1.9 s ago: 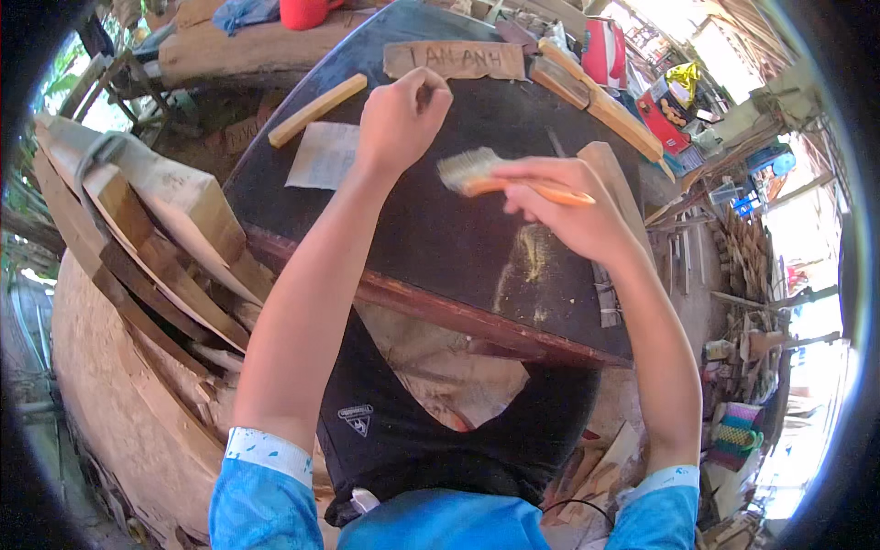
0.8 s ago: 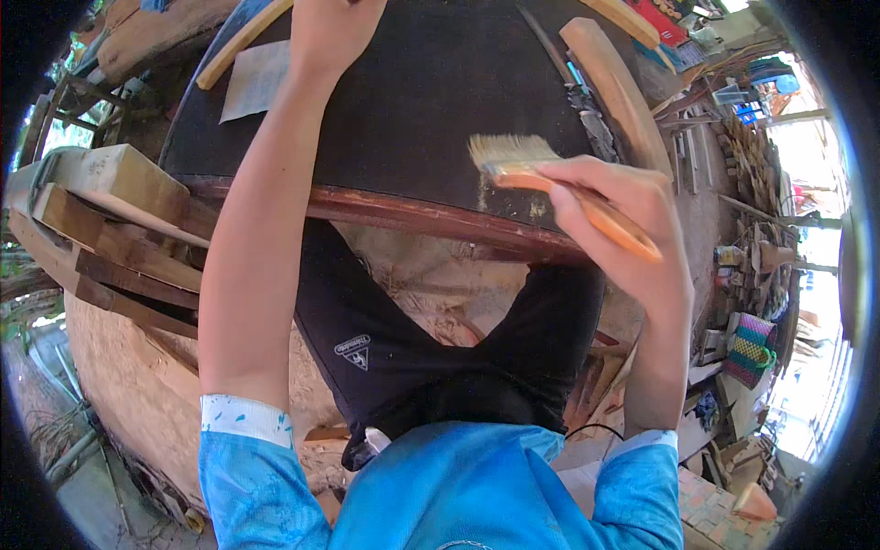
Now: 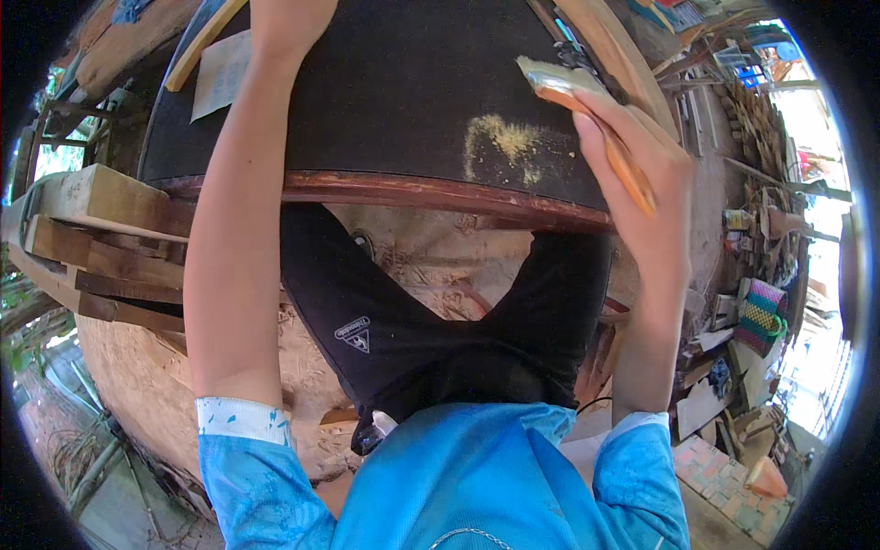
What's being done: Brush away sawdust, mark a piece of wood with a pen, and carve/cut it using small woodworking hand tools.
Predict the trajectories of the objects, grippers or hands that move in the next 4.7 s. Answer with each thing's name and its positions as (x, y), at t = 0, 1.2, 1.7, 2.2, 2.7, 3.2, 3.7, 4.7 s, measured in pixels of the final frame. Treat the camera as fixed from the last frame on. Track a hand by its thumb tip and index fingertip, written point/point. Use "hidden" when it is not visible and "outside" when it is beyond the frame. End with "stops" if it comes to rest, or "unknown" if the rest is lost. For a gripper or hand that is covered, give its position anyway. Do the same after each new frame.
paintbrush with orange wooden handle: (591, 117) (653, 151) (635, 165) (651, 123) (648, 136) (599, 142) (633, 128) (575, 37)
left hand: outside outside (496, 61)/(499, 52) (484, 49)/(484, 40) (497, 52)/(502, 44) (489, 40)/(492, 29) (484, 36)/(487, 26) (466, 13)/outside
right hand: (590, 124)/(591, 101) (642, 112)/(642, 139) (603, 145)/(604, 145) (622, 108)/(628, 121) (618, 110)/(613, 124) (552, 130)/(567, 139) (597, 118)/(611, 134) (544, 46)/(570, 68)

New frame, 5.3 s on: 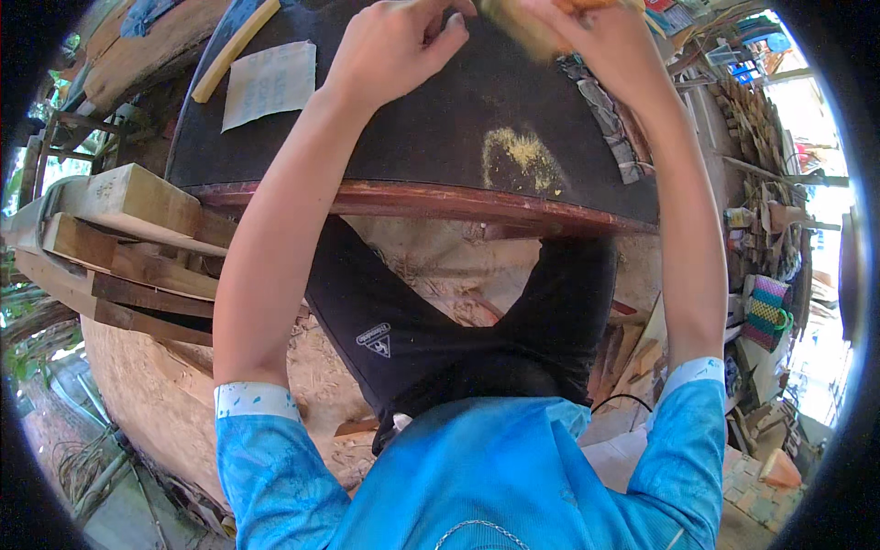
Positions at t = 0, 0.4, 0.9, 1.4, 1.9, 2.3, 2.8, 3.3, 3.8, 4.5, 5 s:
paintbrush with orange wooden handle: (543, 16) (555, 122) (480, 52) (586, 219) (557, 205) (586, 143) (629, 138) (547, 251) (579, 191) (619, 216) (647, 188)
left hand: (464, 21)/(468, 10) (465, 15)/(466, 1) outside outside outside outside outside/(428, 2) outside/(430, 3) outside/(434, 4) stops
right hand: (533, 14)/(530, 7) (536, 119)/(516, 104) (450, 68)/(430, 51) (558, 208)/(531, 197) (542, 204)/(519, 202) (588, 160)/(573, 143) (589, 150)/(584, 133) (507, 237)/(504, 230) (533, 182)/(524, 188) (579, 199)/(562, 195) (616, 171)/(604, 164)

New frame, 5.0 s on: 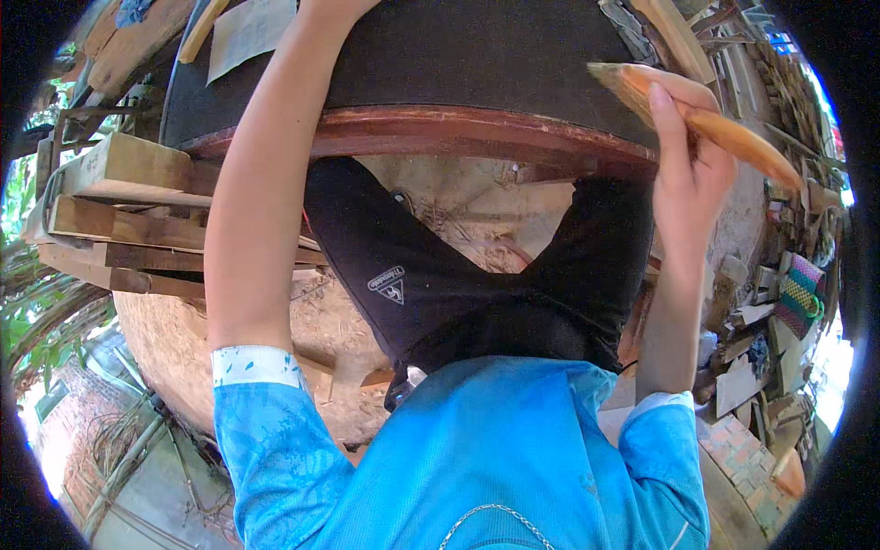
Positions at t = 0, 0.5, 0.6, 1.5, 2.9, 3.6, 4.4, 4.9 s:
paintbrush with orange wooden handle: (687, 115) (662, 118) (632, 110) (676, 69) (634, 47) (653, 108) (550, 7) (642, 66)
right hand: (648, 93)/(635, 84) (620, 106)/(606, 104) (580, 103)/(565, 99) (637, 49)/(612, 36) (569, 24)/(539, 10) (620, 115)/(598, 113) (508, 22)/(486, 11) (616, 67)/(591, 63)

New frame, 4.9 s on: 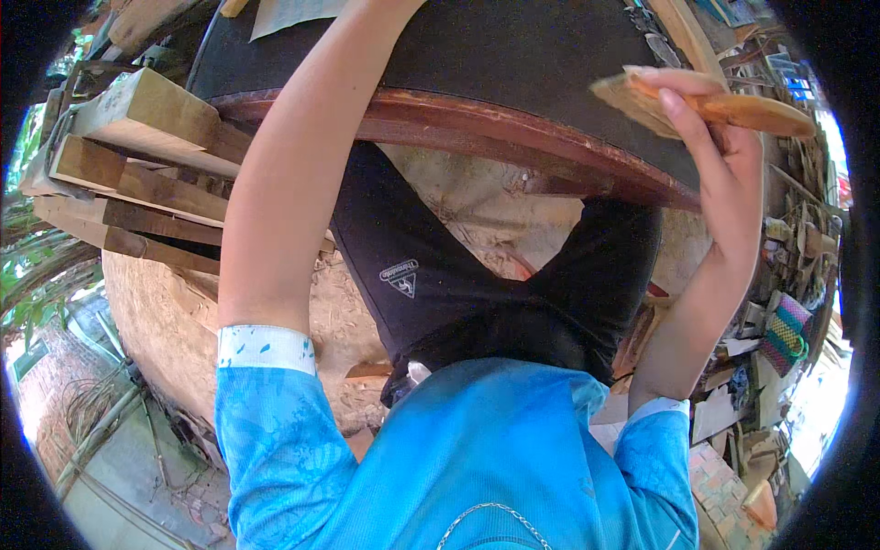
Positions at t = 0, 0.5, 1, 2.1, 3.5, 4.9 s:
paintbrush with orange wooden handle: (694, 107) (670, 88) (625, 59) (676, 141) (756, 173) (499, 30)
left hand: outside outside outside outside outside (232, 38)/(293, 7)
right hand: (672, 104)/(649, 94) (633, 71)/(609, 56) (587, 55)/(551, 35) (635, 129)/(612, 128) (752, 159)/(741, 137) (426, 40)/(411, 28)

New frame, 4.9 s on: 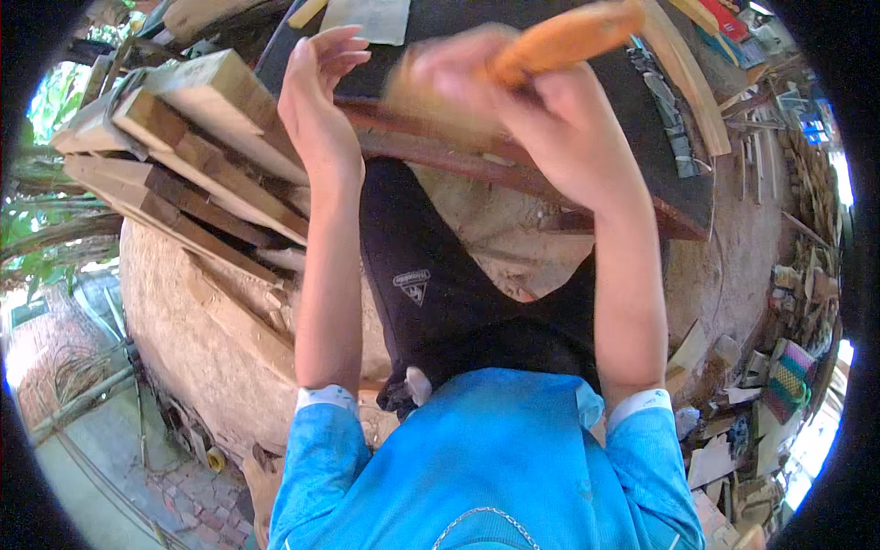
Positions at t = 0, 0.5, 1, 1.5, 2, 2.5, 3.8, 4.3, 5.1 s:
paintbrush with orange wooden handle: (509, 66) (389, 159) (528, 281) (740, 262) (712, 303) (649, 229) outside stops
thin pale wooden stick: (307, 12) (307, 12) (307, 12) (307, 12) (307, 12) (307, 12) outside (628, 153) hidden
left hand: (300, 46)/(350, 30) (256, 190)/(288, 133) (415, 196)/(484, 181) (461, 226)/(498, 247) (337, 259)/(373, 256) (359, 245)/(387, 247) (393, 201)/(418, 199) (502, 172)/(515, 175) (584, 25)/(587, 13)
right hand: (453, 71)/(443, 60) (318, 221)/(306, 215) (511, 274)/(508, 261) (732, 244)/(729, 237) (735, 284)/(712, 279) (685, 190)/(647, 187) outside (619, 205)/(643, 195) (653, 372)/(654, 381)

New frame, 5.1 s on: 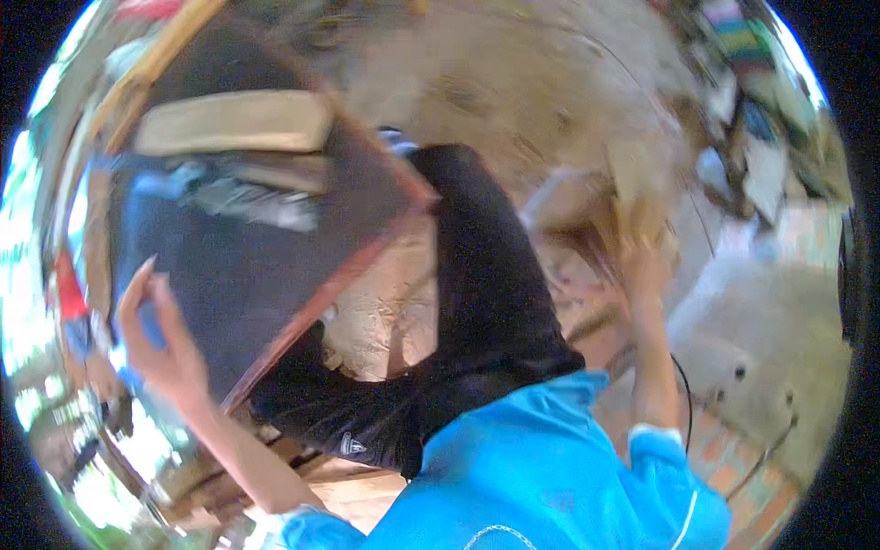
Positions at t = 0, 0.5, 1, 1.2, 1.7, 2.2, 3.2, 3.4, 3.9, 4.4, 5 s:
short brown wooden block: (121, 118) (121, 118) (140, 99) (140, 108) (128, 208) (162, 320) (191, 318) (197, 328) (179, 309) (165, 290) (180, 328)
light blue pen: (200, 163) (200, 163) (200, 163) (200, 163) (200, 163) (197, 161) (192, 158) (143, 192) (153, 287) (171, 259) (159, 277)
left hand: (158, 282)/(150, 263) (166, 265)/(158, 248) (164, 253)/(140, 243) (166, 253)/(144, 245) (132, 288)/(119, 283) (131, 305)/(125, 296) (230, 310)/(164, 281) (231, 313)/(173, 288) (147, 296)/(168, 300) (155, 281)/(156, 285) (225, 325)/(174, 306)
right hand: (624, 240)/(635, 241) (211, 76)/(211, 58) (156, 113)/(149, 75) (153, 119)/(149, 73) (156, 202)/(141, 159) (205, 262)/(169, 288) (225, 147)/(220, 127) (154, 191)/(160, 173) (143, 251)/(200, 242) (162, 243)/(180, 230) (185, 281)/(184, 278)

